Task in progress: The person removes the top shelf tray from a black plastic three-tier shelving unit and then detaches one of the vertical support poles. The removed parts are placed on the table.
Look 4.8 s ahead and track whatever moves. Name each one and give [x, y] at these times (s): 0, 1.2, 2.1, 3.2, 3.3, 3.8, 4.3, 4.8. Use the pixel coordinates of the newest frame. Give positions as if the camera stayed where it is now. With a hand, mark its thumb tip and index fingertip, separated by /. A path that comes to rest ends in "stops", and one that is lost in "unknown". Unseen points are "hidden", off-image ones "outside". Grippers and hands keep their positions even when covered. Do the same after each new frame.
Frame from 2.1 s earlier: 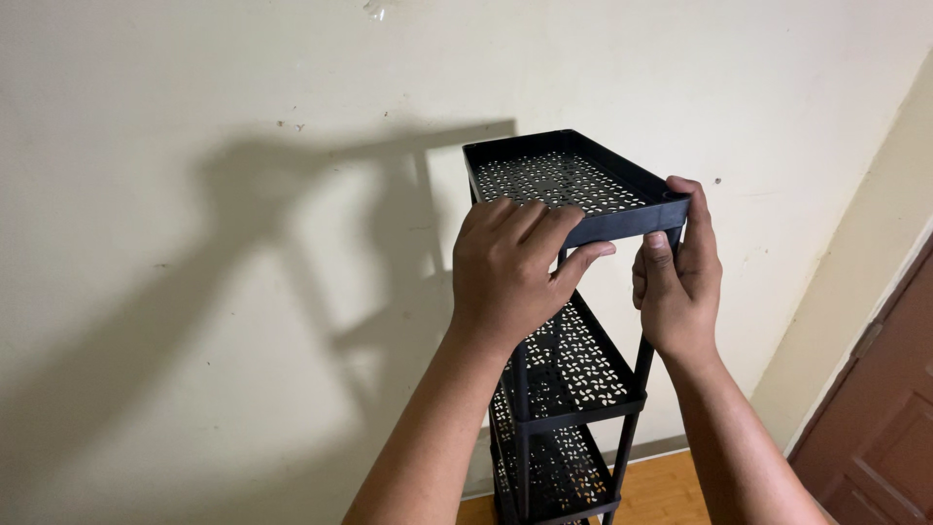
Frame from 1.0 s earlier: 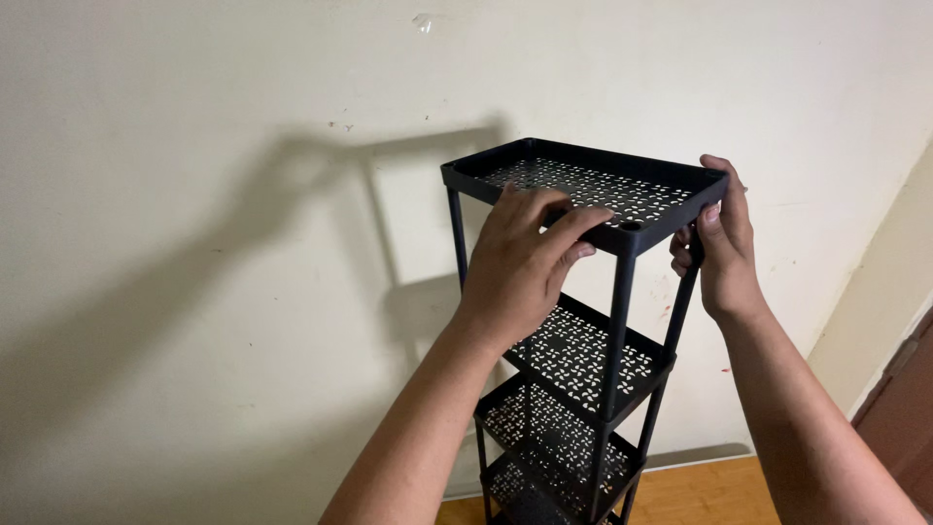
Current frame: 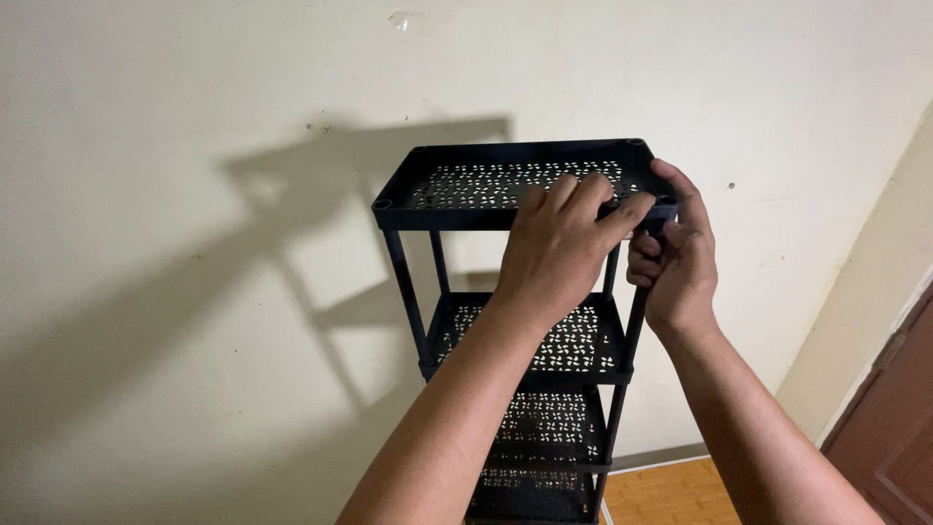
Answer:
black support pole: [439, 260] [422, 267] stops
left hand: [600, 218]/[642, 201] [567, 232]/[554, 200] [606, 235]/[567, 203] stops
right hand: [672, 230]/[653, 165] [641, 222]/[673, 163] [638, 217]/[663, 178] [640, 218]/[664, 183] stops

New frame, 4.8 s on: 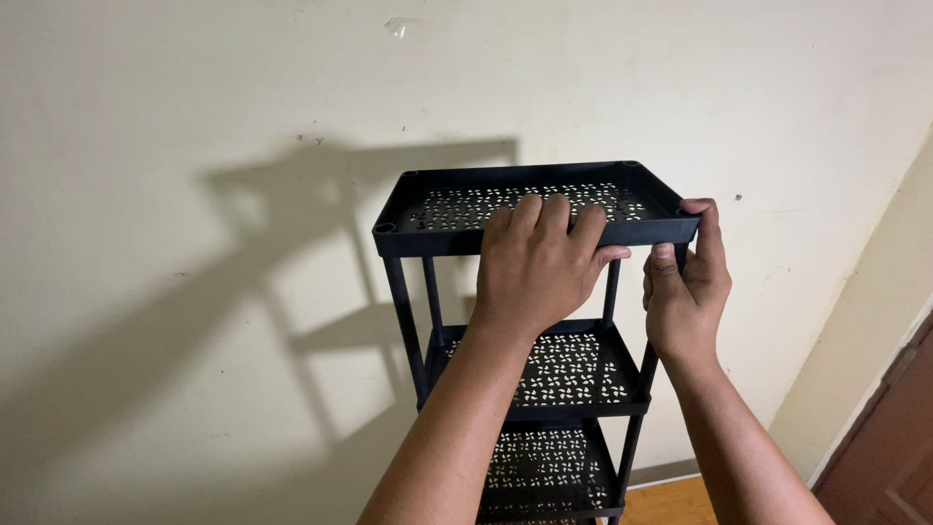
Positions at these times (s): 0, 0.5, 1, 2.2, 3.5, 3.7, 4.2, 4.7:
black plastic shelving unit: [536, 389] [540, 390] [539, 391] [542, 406] [521, 404] [518, 402] [510, 395] [507, 394]
black support pole: [430, 284] [432, 285] [430, 287] [433, 307] hidden hidden hidden hidden
left hand: [628, 252]/[580, 226] [630, 251]/[579, 225] [631, 247]/[578, 221] [439, 257]/[413, 229] [402, 279]/[380, 228] [395, 283]/[373, 224] [391, 275]/[377, 223] [389, 275]/[375, 223]
right hand: [657, 235]/[681, 200] [659, 234]/[683, 199] [663, 229]/[684, 190] [651, 234]/[679, 186] [636, 238]/[668, 186] stops

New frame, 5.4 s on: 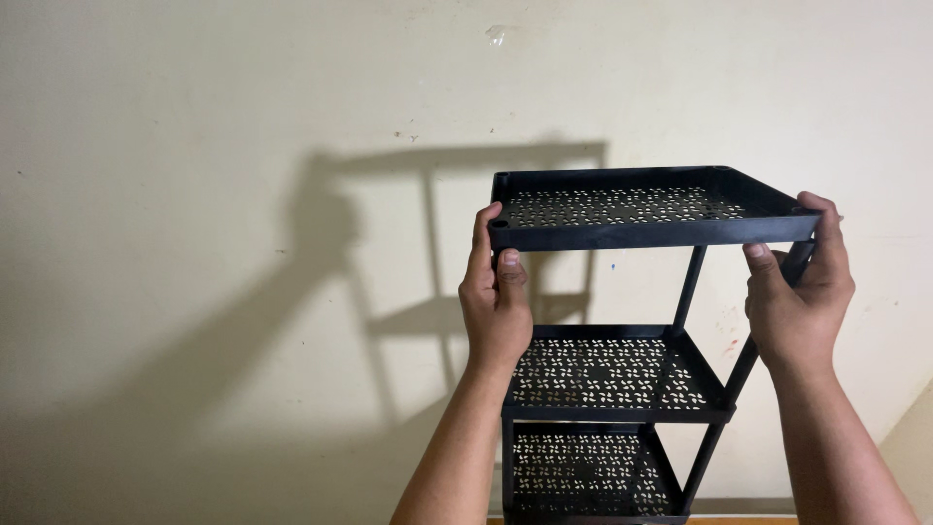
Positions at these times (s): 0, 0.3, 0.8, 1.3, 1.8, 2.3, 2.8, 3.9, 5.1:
black perforated shelf tray: [639, 207] [641, 207] [638, 208] [639, 209] [639, 211] [640, 210] [631, 209] [633, 187] [645, 194]
black plastic shelving unit: [605, 384] [606, 383] [605, 383] [607, 384] [610, 389] [611, 387] [606, 388] [607, 375] [625, 377]
black support pole: hidden hidden hidden hidden hidden hidden hidden [505, 226] [540, 284]
left hand: [515, 250]/[497, 207] [508, 253]/[491, 206] [506, 252]/[489, 228] [506, 255]/[495, 233] [503, 252]/[493, 241] [502, 252]/[492, 237] [501, 251]/[489, 238] [556, 261]/[559, 243] [563, 295]/[567, 311]
right hand: [751, 243]/[795, 200] [750, 243]/[798, 199] [748, 244]/[795, 200] [748, 246]/[792, 206] [745, 248]/[790, 209] [748, 244]/[793, 206] [741, 243]/[788, 202] [774, 198]/[797, 165] [725, 260]/[679, 268]

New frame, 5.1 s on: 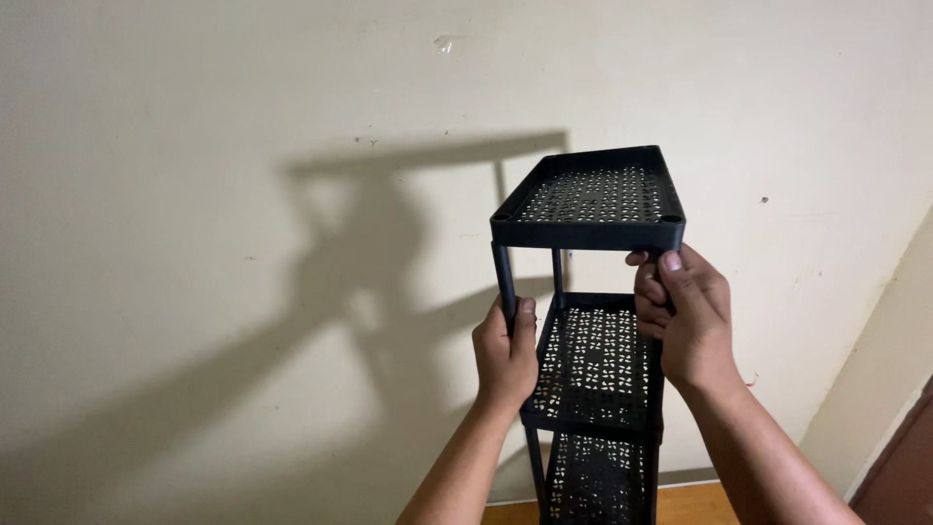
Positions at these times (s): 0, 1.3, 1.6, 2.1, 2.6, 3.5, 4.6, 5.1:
black perforated shelf tray: [593, 197] [622, 197] [615, 199] [622, 200] [619, 200] [616, 204] [621, 199] [614, 196]
black plastic shelving unit: [598, 372] [608, 374] [607, 374] [614, 380] [614, 386] [614, 404] stops
black support pole: [507, 292] [557, 287] hidden hidden hidden hidden hidden hidden
left hand: [531, 301]/[537, 315] [572, 295]/[551, 290] [607, 267]/[586, 222] [627, 253]/[620, 214] [625, 251]/[618, 214] [624, 248]/[616, 214] [628, 249]/[613, 212] [623, 239]/[613, 203]
right hand: [671, 250]/[633, 263] [726, 241]/[696, 261] [705, 245]/[681, 256] [713, 240]/[693, 263] [711, 239]/[690, 259] [711, 241]/[692, 261] [722, 232]/[704, 274] [725, 231]/[700, 263]

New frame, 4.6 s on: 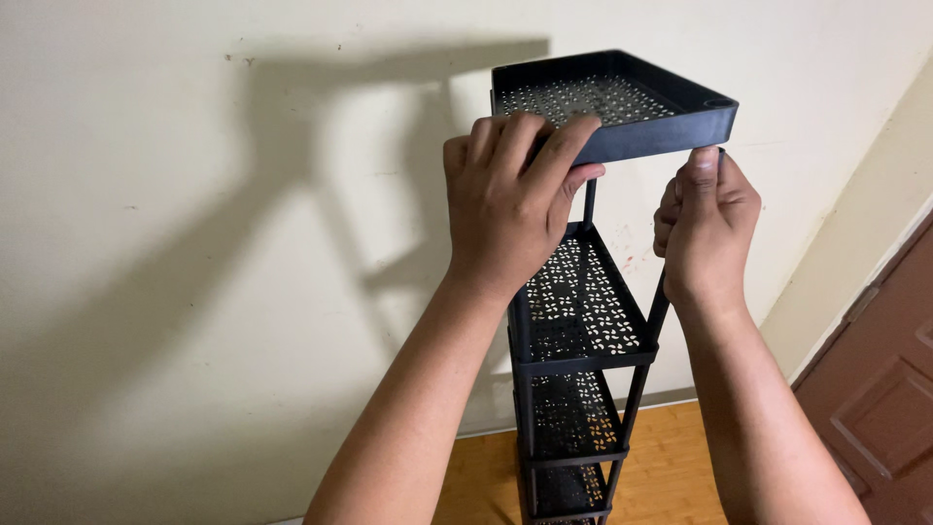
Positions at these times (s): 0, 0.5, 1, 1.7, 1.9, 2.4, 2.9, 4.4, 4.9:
black perforated shelf tray: [601, 105] [597, 98] [575, 49] [495, 114] [483, 151] [451, 288] [456, 410] outside outside
black plastic shelving unit: [579, 335] [579, 336] [614, 424] stops
left hand: [606, 167]/[592, 119] [602, 155]/[593, 108] [534, 120]/[510, 85] [406, 245]/[394, 229] [354, 280]/[336, 240] [330, 394]/[322, 358] [294, 472]/[293, 432] outside outside
right hand: [712, 147]/[685, 198] [719, 145]/[683, 185] [751, 144]/[764, 110] [533, 159]/[486, 162] [489, 199]/[476, 176] [440, 319]/[439, 299] [497, 376]/[485, 364] [501, 524]/[515, 492] outside/[513, 495]

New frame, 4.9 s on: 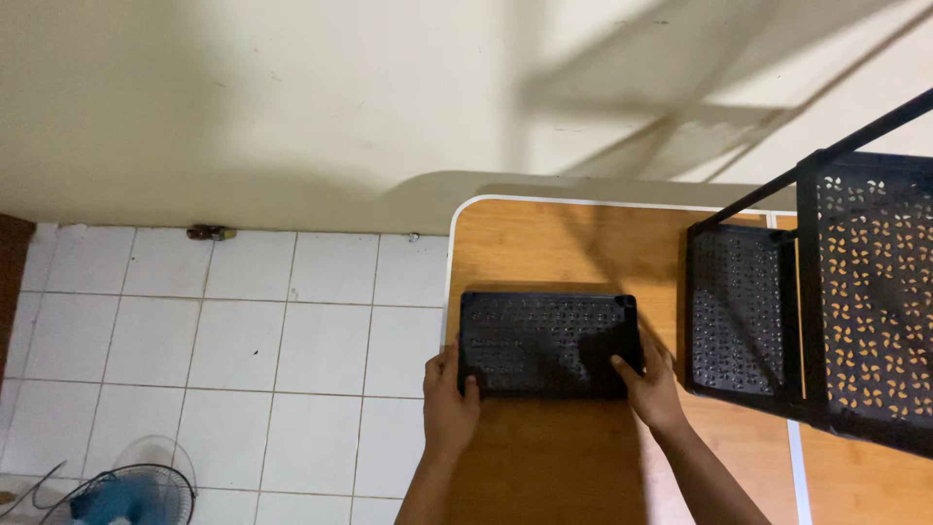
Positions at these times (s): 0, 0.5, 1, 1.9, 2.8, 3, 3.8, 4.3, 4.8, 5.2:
left hand: [471, 379]/[454, 339] [472, 382]/[448, 341] [472, 394]/[447, 352] outside unknown
right hand: [614, 358]/[639, 321] [628, 359]/[654, 320] [654, 367]/[669, 334] unknown

